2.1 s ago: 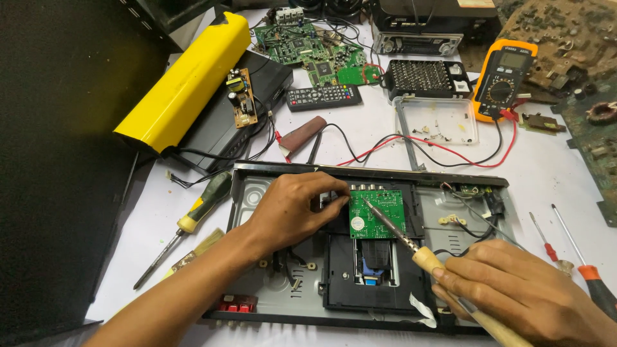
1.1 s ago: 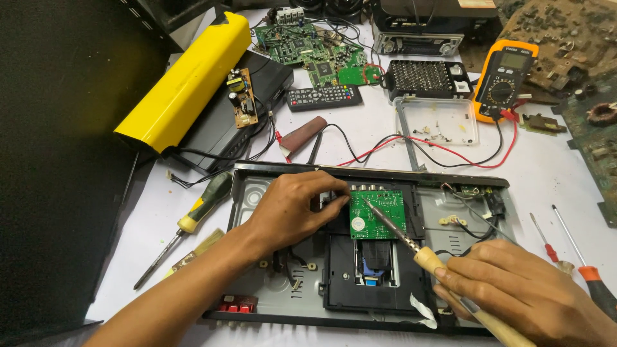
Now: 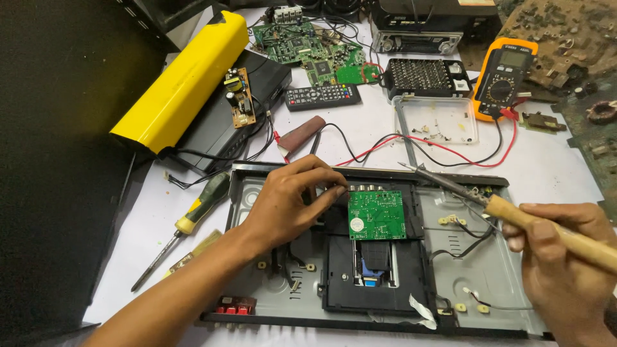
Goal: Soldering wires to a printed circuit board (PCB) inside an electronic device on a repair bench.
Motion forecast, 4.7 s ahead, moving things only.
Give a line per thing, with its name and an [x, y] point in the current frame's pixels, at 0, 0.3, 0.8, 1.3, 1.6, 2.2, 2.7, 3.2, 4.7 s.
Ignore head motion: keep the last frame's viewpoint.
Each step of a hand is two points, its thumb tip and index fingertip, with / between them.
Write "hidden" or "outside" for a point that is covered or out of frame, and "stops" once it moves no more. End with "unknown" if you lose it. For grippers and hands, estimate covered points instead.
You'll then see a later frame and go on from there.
wooden-handled soldering iron: [511, 213] [512, 212] [495, 221] [505, 222] [499, 226] [506, 226] [491, 228] [491, 229] [486, 230]
left hand: [343, 190]/[345, 184] [342, 186]/[339, 179] [348, 195]/[350, 186] [358, 180]/[356, 168] [357, 186]/[357, 179] [368, 193]/[367, 186] stops
right hand: [538, 215]/[532, 213] [531, 213]/[532, 214] [511, 216]/[513, 215] [528, 217]/[524, 219] [519, 223]/[521, 223] [525, 220]/[529, 221] [505, 225]/[509, 223] [503, 225]/[512, 224] [499, 230]/[509, 226]

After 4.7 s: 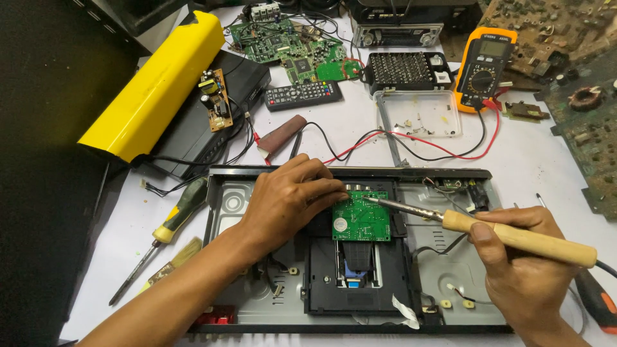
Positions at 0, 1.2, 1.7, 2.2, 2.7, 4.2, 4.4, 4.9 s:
left hand: [346, 194]/[343, 187] [347, 193]/[343, 188] [347, 194]/[343, 189] [348, 194]/[344, 190] [348, 195]/[343, 188] [334, 189]/[330, 184] [333, 188]/[332, 184] [335, 191]/[335, 187]

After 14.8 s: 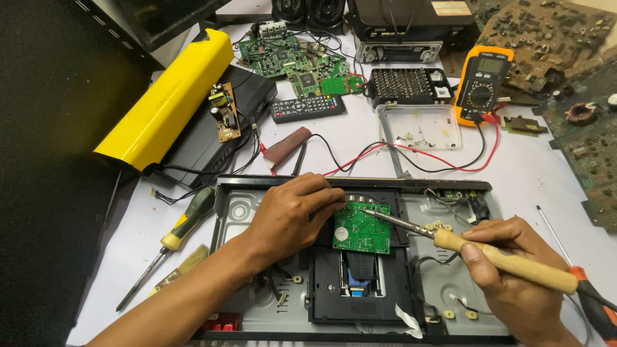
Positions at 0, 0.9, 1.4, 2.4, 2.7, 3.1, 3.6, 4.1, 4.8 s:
wooden-handled soldering iron: [460, 246] [459, 246] [459, 247] [475, 237] [474, 236] [473, 236] [473, 237] [526, 195] [520, 199]
short thin black wire: hidden hidden hidden [357, 193] [356, 193] [356, 193] [357, 193] [343, 197] [343, 197]
left hand: [342, 203]/[343, 196] [342, 203]/[343, 196] [342, 203]/[343, 195] [345, 222]/[350, 219] [337, 223]/[348, 227] [336, 225]/[349, 232] [340, 203]/[344, 202] [328, 187]/[330, 179] [321, 187]/[322, 178]
right hand: [467, 243]/[472, 239] [467, 243]/[472, 239] [467, 243]/[473, 240] [491, 237]/[500, 234] [490, 236]/[498, 233] [488, 235]/[497, 232] [490, 237]/[499, 232] [571, 201]/[539, 194] [545, 193]/[535, 194]

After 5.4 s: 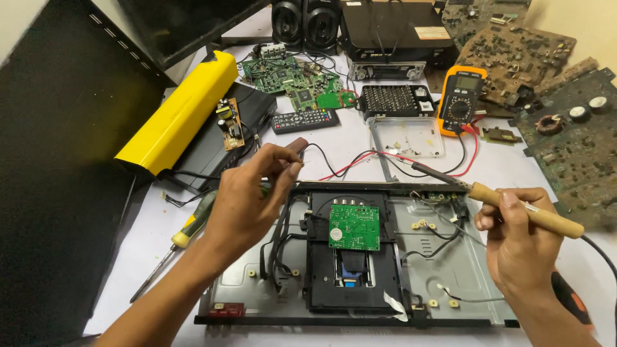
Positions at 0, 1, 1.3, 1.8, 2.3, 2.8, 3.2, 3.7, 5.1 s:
wooden-handled soldering iron: [489, 197] [458, 233] [457, 231] [442, 238] [444, 242] [449, 235] [446, 238] [449, 238] [441, 222]
left hand: [298, 170]/[296, 166] [319, 201]/[309, 200] [311, 194]/[312, 187] [318, 205]/[321, 201] [326, 206]/[320, 203] [333, 208]/[334, 204] [329, 207]/[328, 204] [329, 206]/[326, 203] [276, 222]/[274, 225]
right hand: [508, 193]/[508, 205] [469, 237]/[480, 231] [466, 233]/[478, 228] [452, 244]/[463, 236] [456, 244]/[465, 238] [464, 236]/[471, 231] [459, 239]/[465, 235] [463, 237]/[472, 234] [454, 220]/[456, 219]

